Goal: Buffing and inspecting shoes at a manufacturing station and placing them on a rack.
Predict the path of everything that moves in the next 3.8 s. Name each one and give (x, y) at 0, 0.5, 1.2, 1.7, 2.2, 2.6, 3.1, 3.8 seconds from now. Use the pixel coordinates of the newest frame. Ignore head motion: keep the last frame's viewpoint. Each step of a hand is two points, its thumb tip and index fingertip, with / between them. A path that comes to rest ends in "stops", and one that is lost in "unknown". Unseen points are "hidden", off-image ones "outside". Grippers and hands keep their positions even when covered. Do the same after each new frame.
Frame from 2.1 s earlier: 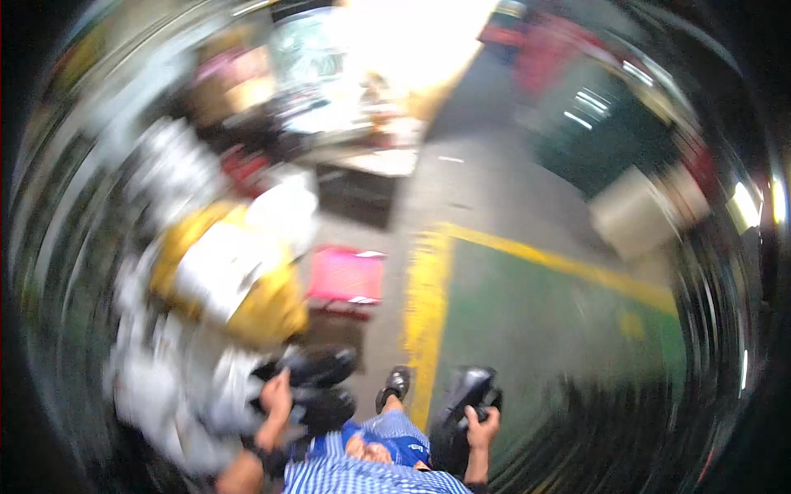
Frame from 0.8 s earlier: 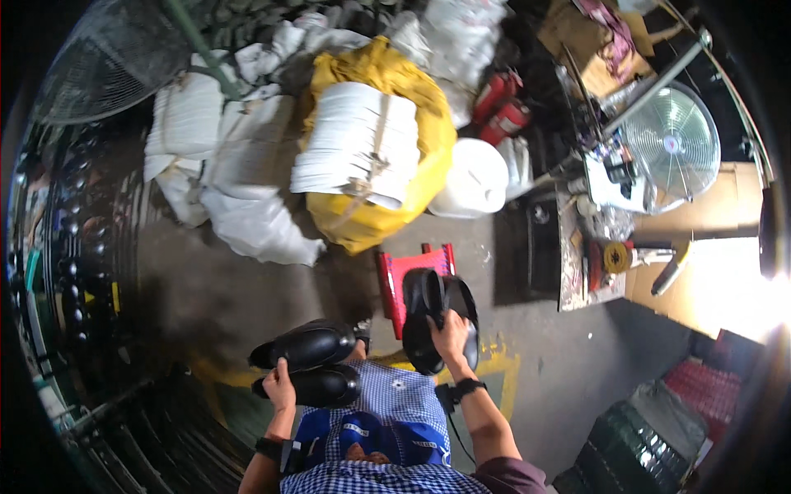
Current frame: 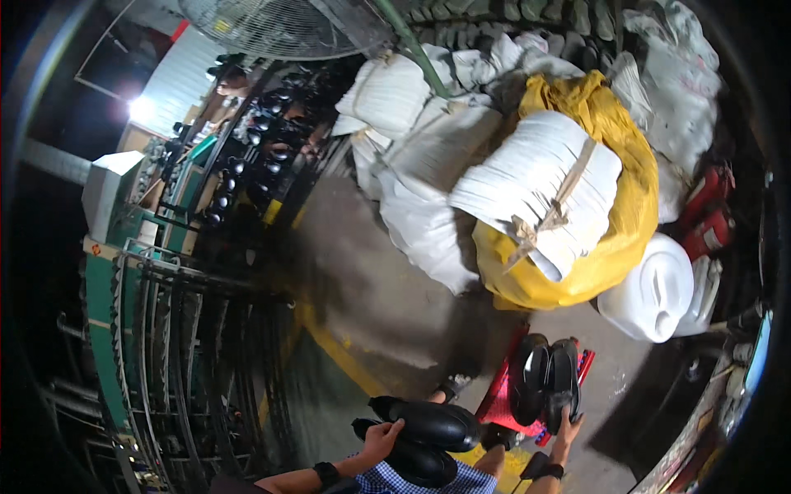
black leather slip-on shoe: (564, 383) (584, 400) hidden hidden hidden hidden hidden (558, 377)
black leather slip-on shoe: (428, 424) (421, 420) (472, 442) (485, 454) (500, 454) (504, 453) (493, 456) (428, 439)
black leather slip-on shoe: (414, 458) (404, 454) (431, 471) (452, 483) (453, 483) (454, 484) (456, 484) (407, 471)
left hand: (399, 420)/(394, 434) (398, 420)/(384, 433) (448, 437)/(435, 434) (468, 446)/(451, 442) (485, 448)/(463, 442) (488, 447)/(465, 442) (475, 451)/(456, 448) (399, 437)/(384, 452)
right hand: (567, 407)/(579, 408) (576, 431)/(586, 430) unknown

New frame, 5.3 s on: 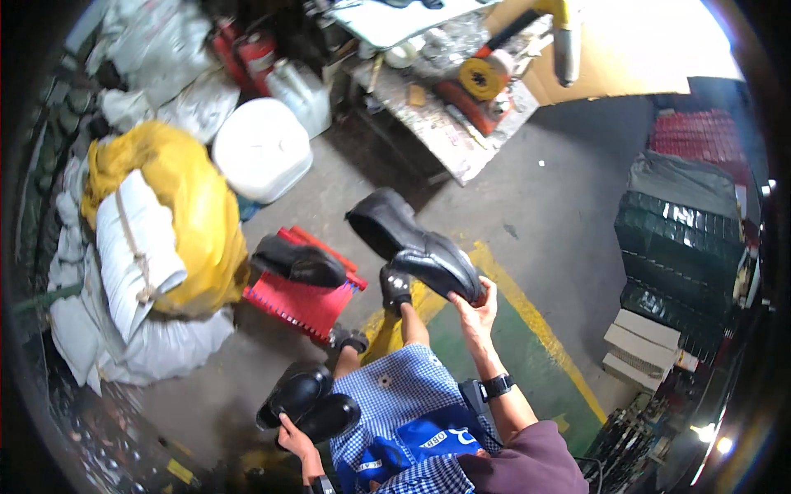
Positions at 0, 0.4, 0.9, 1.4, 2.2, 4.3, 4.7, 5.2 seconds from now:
black leather slip-on shoe: (415, 245) (543, 162) (561, 113) (561, 108) (550, 114) (345, 274) stops
black leather slip-on shoe: (294, 396) (350, 359) (381, 336) (378, 325) (374, 325) (502, 172) (553, 130) (557, 104)
black leather slip-on shoe: (325, 420) (376, 395) (405, 371) (404, 360) (400, 357) (400, 338) (398, 331) (404, 328)
left hand: (281, 415)/(290, 416) (330, 384)/(335, 388) (362, 356)/(362, 368) (360, 346)/(361, 358) (354, 344)/(355, 358) (376, 322)/(376, 321) (375, 314)/(375, 314) (381, 310)/(382, 312)
right hand: (451, 294)/(475, 278) (547, 197)/(567, 199) (563, 135)/(580, 142) (560, 123)/(578, 130) (556, 135)/(548, 134) (522, 204)/(540, 197) (560, 152)/(576, 158) (562, 121)/(580, 126)

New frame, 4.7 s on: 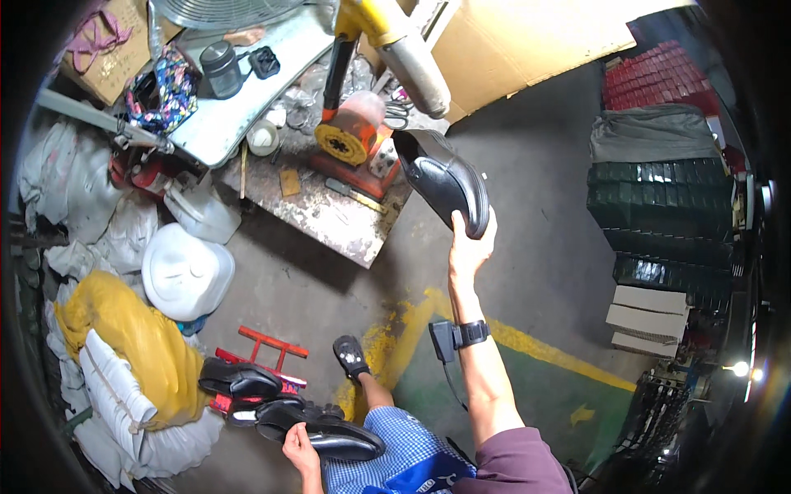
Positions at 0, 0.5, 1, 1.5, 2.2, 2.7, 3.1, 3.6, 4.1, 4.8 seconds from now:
black leather slip-on shoe: (444, 182) (444, 140) (443, 157) (438, 170) (296, 382) (284, 376) (273, 389) (313, 395) (304, 391) (307, 391)
black leather slip-on shoe: (326, 436) (333, 430) (333, 429) (334, 432) (326, 427) (362, 399) (441, 228) (448, 153) (452, 140) (445, 160)
left hand: (300, 426)/(303, 424) (306, 421)/(310, 419) (307, 418)/(311, 418) (304, 419)/(307, 417) (285, 401)/(292, 403) (264, 389)/(278, 405) (252, 401)/(269, 412) (293, 405)/(306, 422) (283, 403)/(297, 420) (285, 403)/(299, 420)
right hand: (457, 212)/(488, 206) (455, 164)/(486, 158) (467, 181)/(459, 181) (460, 200)/(451, 199) (344, 408)/(351, 369) (400, 399)/(408, 377) (458, 264)/(485, 252) (455, 175)/(482, 172) (454, 160)/(484, 154) (467, 187)/(457, 190)

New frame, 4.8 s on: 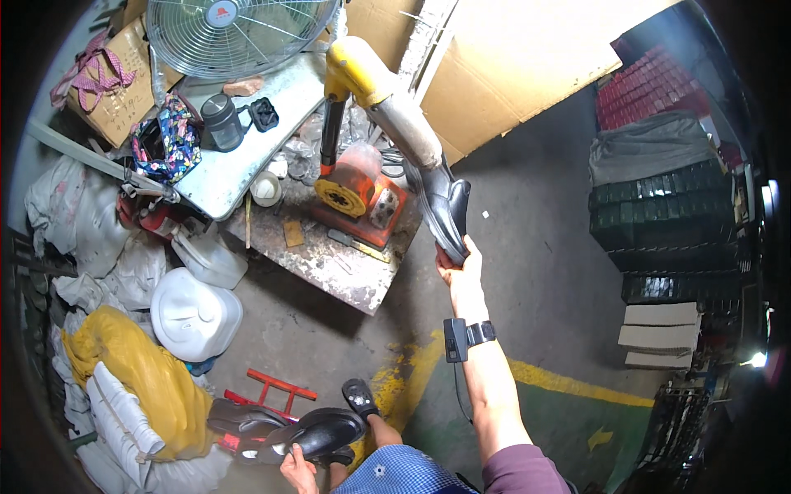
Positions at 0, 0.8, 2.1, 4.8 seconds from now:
black leather slip-on shoe: (245, 420) (245, 420) (266, 417) hidden
black leather slip-on shoe: (253, 452) hidden (274, 452) hidden
black leather slip-on shoe: (315, 435) (269, 430) outside hidden
black leather slip-on shoe: (442, 210) (356, 444) outside hidden
left hand: (294, 445)/(307, 461) (267, 459)/(284, 461) outside unknown
right hand: (465, 235)/(455, 239) (378, 441)/(374, 418) (271, 438)/(273, 426) unknown

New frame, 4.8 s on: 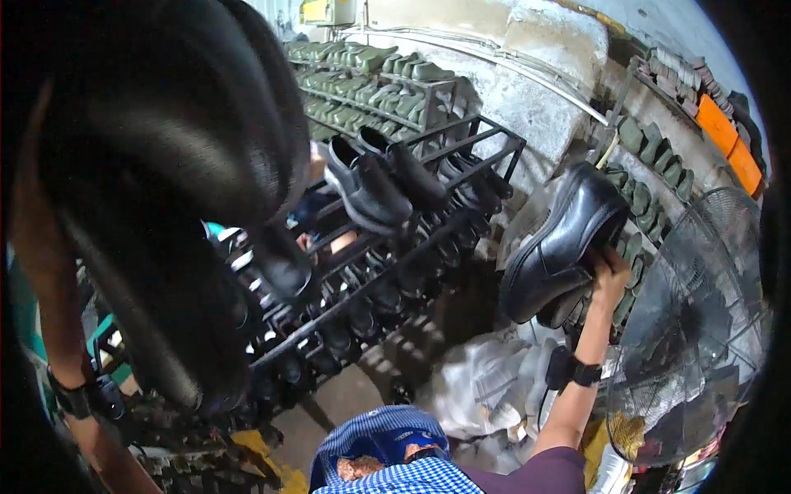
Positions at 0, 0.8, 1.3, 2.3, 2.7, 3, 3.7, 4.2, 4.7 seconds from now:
black leather slip-on shoe: (566, 241) (517, 129) (508, 130) (494, 124) stops
black leather slip-on shoe: (562, 304) (493, 129) (480, 133) stops
black leather slip-on shoe: (185, 105) (471, 119) (478, 138) (470, 144) (462, 140) stops
black leather slip-on shoe: (167, 303) (448, 150) (455, 165) (446, 168) (439, 149) stops
left hand: (43, 132)/(59, 91) (460, 99)/(448, 106) (469, 123)/(460, 127) (449, 119)/(443, 121) (407, 98)/(401, 100) (225, 92)/(229, 95) (75, 408)/(81, 400) (121, 444)/(124, 432) (294, 438)/(295, 432)
right hand: (594, 248)/(594, 247) (514, 114)/(515, 114) (490, 104)/(487, 107) (487, 159)/(487, 163) (513, 154)/(513, 148) (504, 137)/(480, 112) (217, 442)/(206, 450) (259, 469)/(230, 467) (386, 404)/(384, 405)

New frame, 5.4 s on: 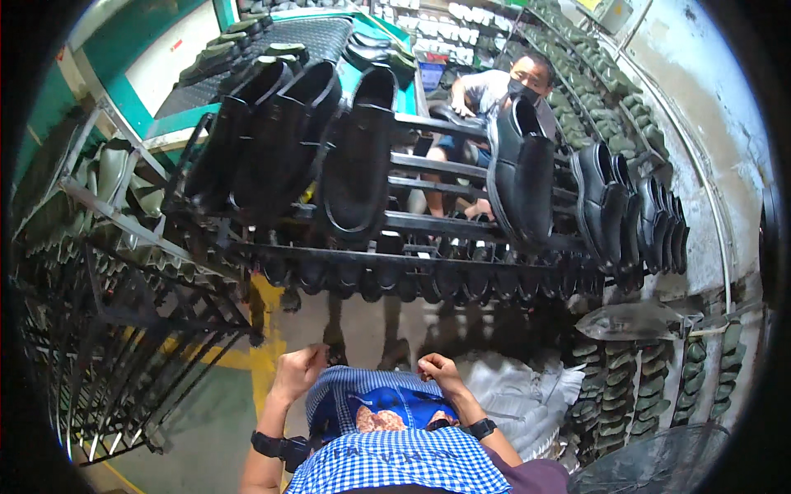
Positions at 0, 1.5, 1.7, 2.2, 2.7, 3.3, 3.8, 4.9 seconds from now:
pair of black leather shoes: (607, 206) (607, 206) (607, 206) (606, 214) (621, 282) outside outside outside
pair of black leather shoes: hidden (544, 186) (544, 186) (536, 191) (553, 288) (409, 434) (372, 461) outside
left hand: (321, 354)/(324, 349) (315, 105)/(330, 56) (473, 158)/(496, 108) (576, 183)/(557, 162) (595, 290)/(570, 281) (439, 419)/(420, 415) (398, 460)/(389, 458) outside
right hand: (421, 363)/(419, 364) (572, 321)/(569, 317) (642, 260)/(650, 251) (597, 201)/(606, 183) (598, 313)/(615, 322) outside outside outside

